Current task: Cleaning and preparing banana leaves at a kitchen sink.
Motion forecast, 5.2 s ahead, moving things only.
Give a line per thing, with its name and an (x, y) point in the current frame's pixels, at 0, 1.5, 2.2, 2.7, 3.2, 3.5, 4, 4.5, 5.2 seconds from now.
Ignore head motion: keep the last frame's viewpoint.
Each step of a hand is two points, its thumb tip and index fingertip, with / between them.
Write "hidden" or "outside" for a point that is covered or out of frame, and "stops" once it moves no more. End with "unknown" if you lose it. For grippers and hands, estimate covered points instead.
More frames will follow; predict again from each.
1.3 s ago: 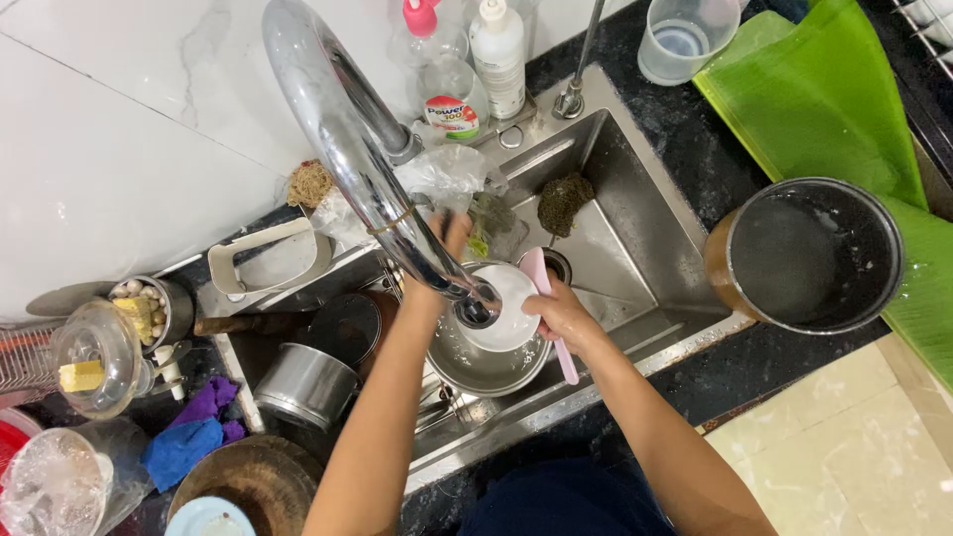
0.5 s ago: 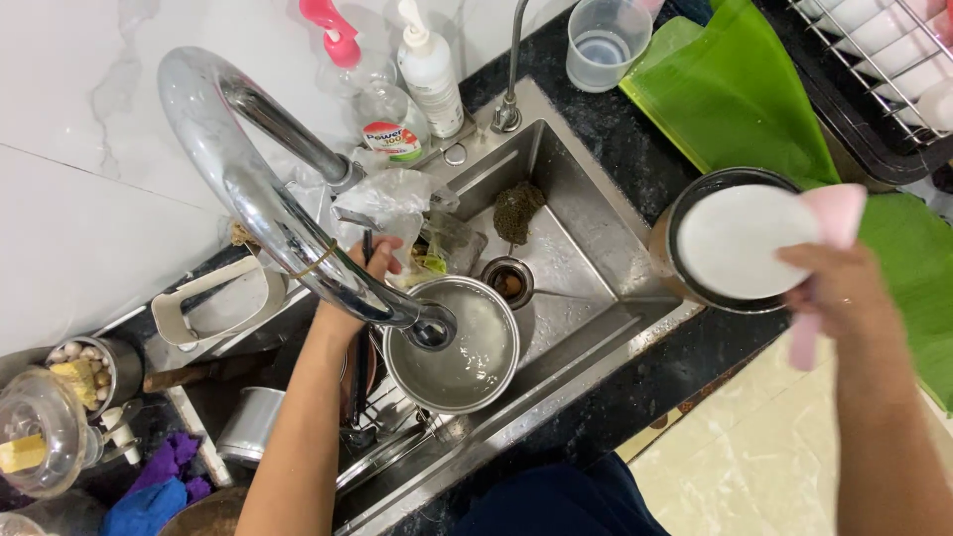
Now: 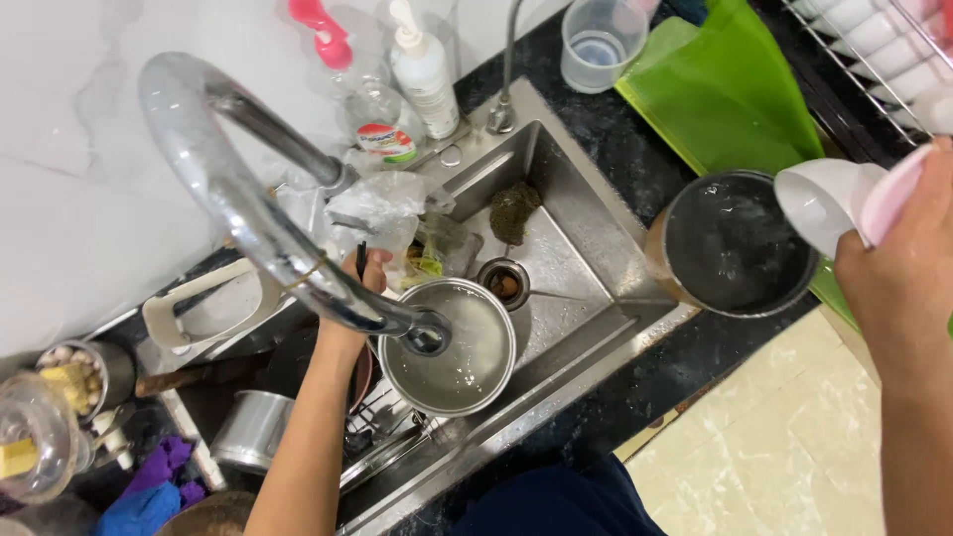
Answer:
small white bowl: (826, 204) (439, 319) (439, 316) (434, 324) (432, 306) (436, 303) (443, 304) (438, 306) (469, 289)
pink rice paddle: (893, 197) (507, 347) (504, 330) (491, 314) (485, 316) (488, 303) (503, 290) (450, 301) (470, 254)
black chopsticks: (360, 264) hidden hidden hidden (377, 378) (379, 378) (410, 390) (417, 345) (426, 290)
right hand: (867, 224)/(925, 155) (476, 304)/(468, 296) (483, 308)/(469, 292) (469, 305)/(462, 298) (457, 302)/(459, 293) (454, 295)/(464, 296) (481, 285)/(477, 282) (419, 332)/(404, 309) (449, 275)/(453, 270)

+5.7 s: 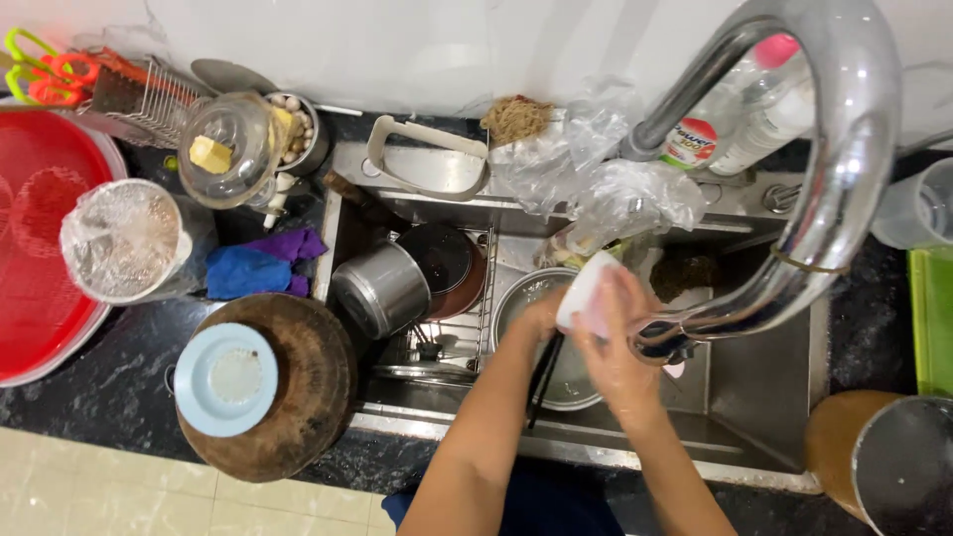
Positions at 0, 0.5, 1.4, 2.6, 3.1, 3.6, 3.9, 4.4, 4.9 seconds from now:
small white bowl: (590, 293) (618, 313) (601, 331) (611, 317) (710, 368) (863, 354) (899, 331) (930, 311) outside
pink rice paddle: (622, 313) (628, 312) (620, 202) (656, 341) outside outside outside outside outside
black chopsticks: (543, 372) (589, 289) (518, 351) (472, 301) (575, 348) (730, 369) (776, 363) (867, 351) (794, 348)
left hand: (596, 309)/(604, 300) (594, 302)/(600, 280) (601, 291)/(588, 306) (599, 340)/(621, 289) (699, 382)/(711, 340) (847, 361)/(852, 310) (887, 319)/(878, 273) (911, 276)/(894, 243) (852, 298)/(847, 258)
right hand: (589, 308)/(619, 267) (609, 311)/(615, 312) (619, 218)/(623, 187) (656, 337)/(664, 324) outside outside outside outside outside

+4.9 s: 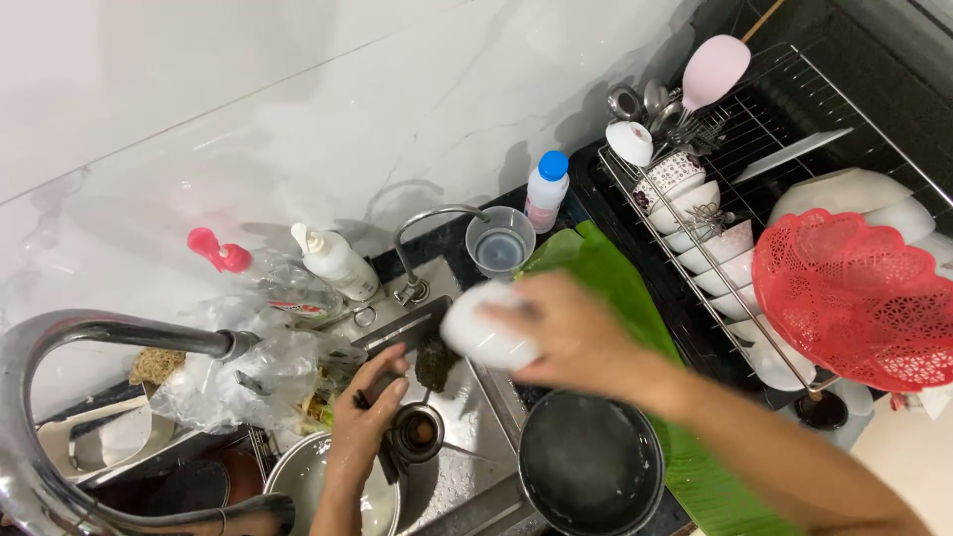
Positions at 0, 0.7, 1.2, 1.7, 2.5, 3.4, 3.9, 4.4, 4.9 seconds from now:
small white bowl: (488, 326) (736, 168) (718, 173) (725, 173) stops
black chopsticks: (383, 450) (399, 442) (424, 423) (483, 382) (777, 37) hidden hidden hidden hidden
red plastic basket: (855, 298) (855, 298) (855, 298) (855, 298) (855, 298) (858, 290) (611, 296) (441, 390) outside
left hand: (404, 383)/(398, 349) (364, 369)/(411, 358) (398, 352)/(409, 321) (457, 322)/(466, 277) (470, 333)/(452, 342) (426, 368)/(418, 334) (329, 394)/(377, 361) (310, 424)/(343, 397) (242, 527)/(227, 508)
right hand: (521, 367)/(504, 298) (717, 167)/(748, 136) (721, 178)/(729, 143) (503, 378)/(485, 329) (776, 19)/(773, 21) (775, 343)/(800, 311) (710, 378)/(700, 310) (487, 432)/(472, 376) outside

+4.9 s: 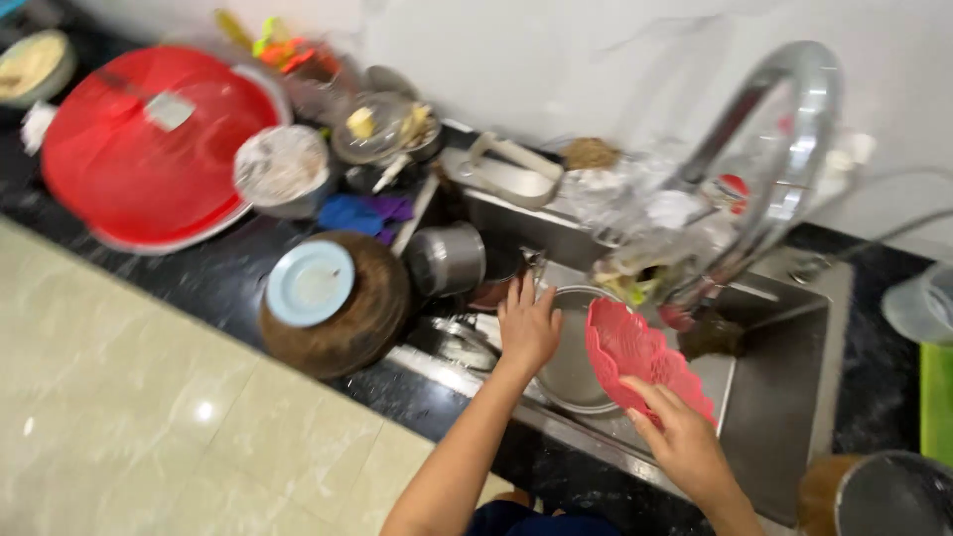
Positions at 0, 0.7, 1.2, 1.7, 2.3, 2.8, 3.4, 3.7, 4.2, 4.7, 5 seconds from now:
red plastic basket: (643, 365) (581, 382) (880, 239) outside outside outside stops
left hand: (558, 303)/(552, 284) (502, 305)/(497, 305) (545, 285)/(543, 279) (552, 340)/(537, 318) (618, 320)/(646, 340) (614, 323)/(637, 342) (623, 335)/(640, 347) (630, 343)/(628, 346) (643, 324)/(640, 316) (629, 345)/(616, 341) (659, 337)/(650, 321)
right hand: (631, 411)/(629, 373) (641, 442)/(634, 398) outside outside outside/(878, 529) (728, 221)/(734, 199) (627, 330)/(607, 339) (627, 343)/(625, 340) (709, 260)/(720, 233) (701, 250)/(705, 243) (683, 214)/(684, 199)

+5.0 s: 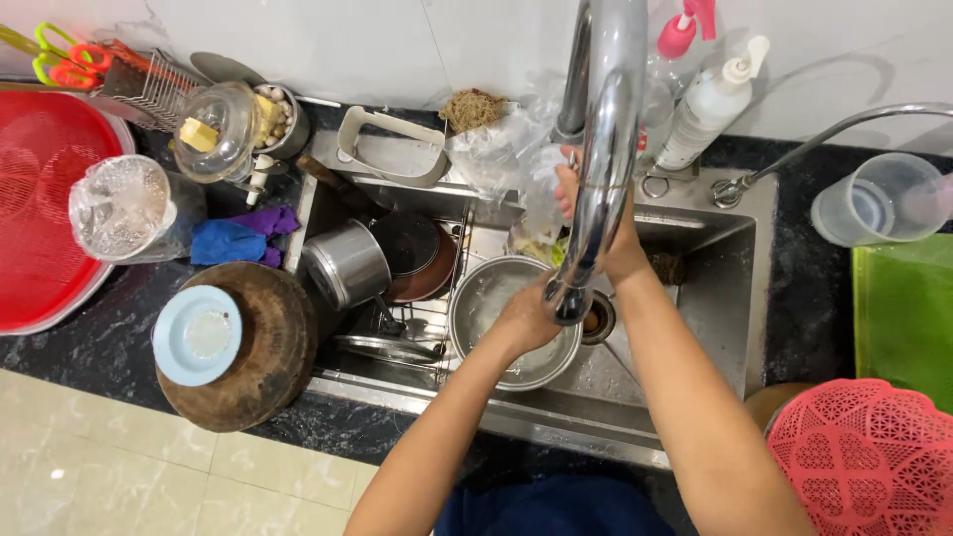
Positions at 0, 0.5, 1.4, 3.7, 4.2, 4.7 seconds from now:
green banana leaf: (905, 320) (905, 320) (905, 320) hidden (694, 414) (548, 317)
left hand: (571, 311)/(563, 291) (551, 348)/(546, 342) (704, 419)/(686, 392) (766, 443)/(738, 392) (434, 437)/(429, 449) (299, 363)/(309, 349)
right hand: (563, 177)/(566, 154) (554, 356)/(527, 312) outside unknown

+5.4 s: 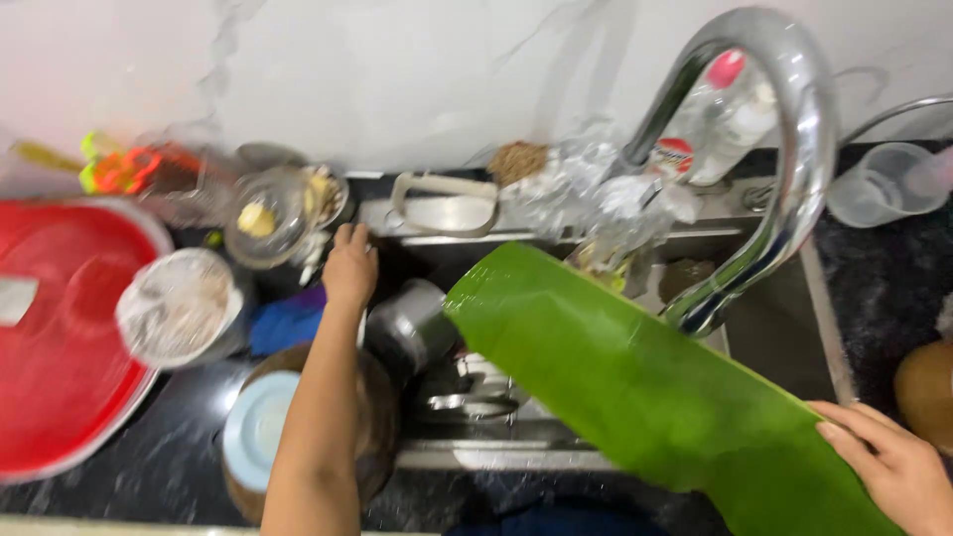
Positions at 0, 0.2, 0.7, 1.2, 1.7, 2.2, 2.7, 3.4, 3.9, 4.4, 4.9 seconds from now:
green banana leaf: (685, 402) (677, 412) (724, 366) (742, 414) (742, 414) (748, 414) (766, 418) (779, 422) (778, 417) (775, 415) (784, 415)
wooden-handled knife: (378, 248) (378, 248) (370, 248) (540, 358) (679, 388) (758, 439) (679, 448) (642, 426) (638, 418) (642, 410) (732, 433)
left hand: (377, 251)/(367, 227) (380, 242)/(366, 216) (366, 239)/(357, 232) (464, 383)/(464, 367) (608, 432)/(612, 413) (596, 420)/(615, 390) (602, 382)/(620, 370) (631, 394)/(640, 376) (633, 390)/(631, 379) (632, 388)/(633, 381) (635, 378)/(639, 367)
right hand: (821, 420)/(811, 401) (799, 404)/(791, 391) (746, 436)/(751, 409) (610, 467)/(587, 440) (692, 398)/(684, 388) (771, 452)/(757, 433) (683, 493)/(677, 444) (641, 461)/(657, 432) (639, 452)/(653, 434) (640, 424)/(642, 432) (734, 451)/(745, 435)

